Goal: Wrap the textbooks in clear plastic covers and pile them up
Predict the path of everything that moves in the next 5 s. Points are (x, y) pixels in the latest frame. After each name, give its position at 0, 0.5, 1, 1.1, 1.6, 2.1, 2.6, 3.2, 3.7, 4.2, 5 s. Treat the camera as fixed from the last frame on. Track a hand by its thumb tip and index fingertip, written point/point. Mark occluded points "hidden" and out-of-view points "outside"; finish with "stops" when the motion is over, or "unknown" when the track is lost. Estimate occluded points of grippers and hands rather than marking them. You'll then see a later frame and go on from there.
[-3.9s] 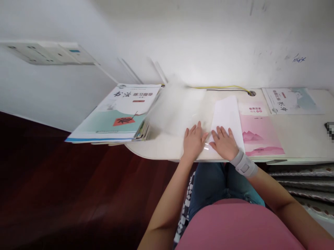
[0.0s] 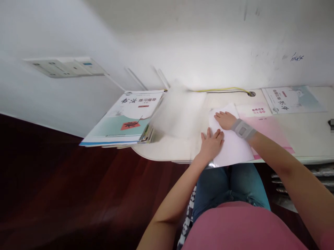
pink history textbook: (246, 133) (246, 134) (245, 133) (245, 133) (244, 132) (242, 130) (239, 130) (239, 131) stops
left hand: (222, 140)/(223, 133) (209, 136)/(211, 129) (211, 137)/(215, 131) (212, 138)/(215, 132) (208, 134)/(210, 128) (235, 149)/(229, 134) (225, 146)/(222, 135) (226, 145)/(225, 137) (223, 145)/(223, 136) (243, 147)/(233, 132) (226, 143)/(223, 134)
right hand: (220, 121)/(214, 117) (211, 124)/(211, 115) (208, 121)/(208, 111) (208, 121)/(208, 110) (221, 122)/(218, 113) (253, 143)/(254, 131) (253, 142)/(254, 130) (254, 142)/(255, 131) stops

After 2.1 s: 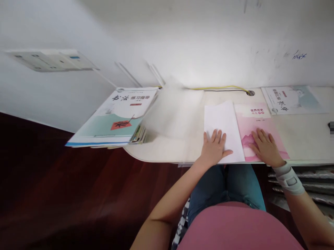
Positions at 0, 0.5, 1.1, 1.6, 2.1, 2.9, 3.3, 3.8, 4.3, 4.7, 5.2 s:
pink history textbook: (240, 131) (237, 131) (237, 132) (235, 133) (237, 133) (236, 135) (236, 134) (236, 135) (233, 137) (243, 130) (243, 134)
clear plastic book cover: (237, 133) (235, 132) (235, 133) (234, 135) (235, 134) (235, 136) (234, 136) (233, 137) (225, 141) (241, 130) (243, 134)
left hand: (232, 151)/(226, 134) (222, 148)/(219, 135) (223, 146)/(223, 137) (219, 146)/(221, 137) (240, 149)/(231, 133) (223, 145)/(220, 135) (239, 142)/(234, 130) (188, 149)/(182, 137) (180, 152)/(176, 138) (225, 134)/(214, 112) (219, 130)/(213, 118)
right hand: (251, 145)/(252, 132) (251, 144)/(252, 131) (252, 144)/(253, 132) (252, 144)/(254, 133) (253, 145)/(254, 133) (253, 146)/(254, 134) (254, 146)/(254, 135) (248, 152)/(248, 138) (229, 167)/(228, 151) (255, 155)/(260, 165) (270, 141)/(277, 129)

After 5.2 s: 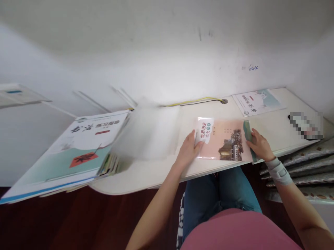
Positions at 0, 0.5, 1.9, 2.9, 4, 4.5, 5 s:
pink history textbook: (223, 140) (219, 139) (218, 144) (219, 143) stops
clear plastic book cover: (223, 140) (219, 139) (218, 144) (219, 143) stops
left hand: (199, 141)/(192, 131) (187, 122)/(184, 121) (194, 124)/(195, 126) (218, 129)/(209, 123) (218, 131)/(214, 124) (199, 129)/(197, 123) (189, 129)/(186, 123)
right hand: (247, 141)/(251, 129) (238, 116)/(237, 114) (229, 121)/(231, 120) (229, 115)/(229, 115) (216, 124)/(216, 121) (222, 125)/(221, 118) (227, 124)/(227, 118)

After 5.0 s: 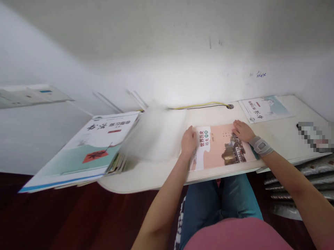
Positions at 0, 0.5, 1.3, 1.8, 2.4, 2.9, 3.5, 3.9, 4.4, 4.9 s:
left hand: (194, 132)/(192, 126) (196, 130)/(195, 126) (193, 127)/(191, 129) (194, 126)/(192, 127) (222, 121)/(221, 122) (221, 121)/(221, 123) (218, 122)/(222, 122) (216, 123)/(218, 123) (204, 125)/(206, 126) (192, 129)/(195, 130)
right hand: (233, 129)/(232, 123) (236, 125)/(235, 121) (244, 117)/(247, 121) (242, 115)/(247, 121) (244, 115)/(248, 121) (241, 115)/(240, 111) (224, 121)/(224, 123) stops

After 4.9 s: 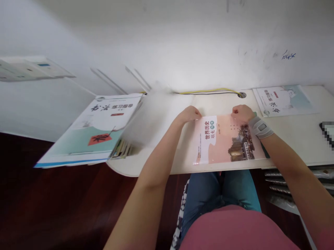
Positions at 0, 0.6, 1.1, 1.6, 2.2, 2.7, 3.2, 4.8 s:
pink history textbook: (229, 139) (229, 138) (230, 140) (231, 139) (228, 137) (231, 139) (228, 138) (284, 95)
clear plastic book cover: (229, 139) (229, 138) (230, 139) (231, 139) (228, 137) (231, 139) (228, 138) (283, 95)
left hand: (198, 119)/(200, 120) (197, 120)/(201, 119) (202, 118)/(205, 116) (215, 117)/(215, 113) (235, 123)/(234, 115) (210, 123)/(204, 116) (206, 115)/(204, 117) (255, 95)/(253, 94)
right hand: (233, 114)/(234, 116) (252, 113)/(251, 115) (235, 119)/(232, 113) (238, 125)/(239, 115) (237, 120)/(234, 116) (245, 121)/(243, 114) (245, 120)/(244, 113) (246, 119)/(244, 116)

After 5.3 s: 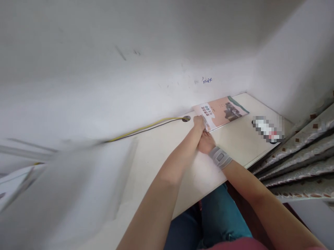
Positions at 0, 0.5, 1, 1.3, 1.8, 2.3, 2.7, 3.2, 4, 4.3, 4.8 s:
clear plastic book cover: (70, 196) (70, 196) (76, 196) (67, 203) (73, 200) (137, 189) (156, 184) (141, 199) stops
right hand: (197, 142)/(196, 135) (198, 141)/(196, 136) (197, 139)/(195, 138) (196, 142)/(195, 142) (140, 220)/(155, 175) (219, 161)/(215, 156) (230, 170)/(223, 167) (230, 167)/(222, 162) (212, 174)/(210, 160) stops

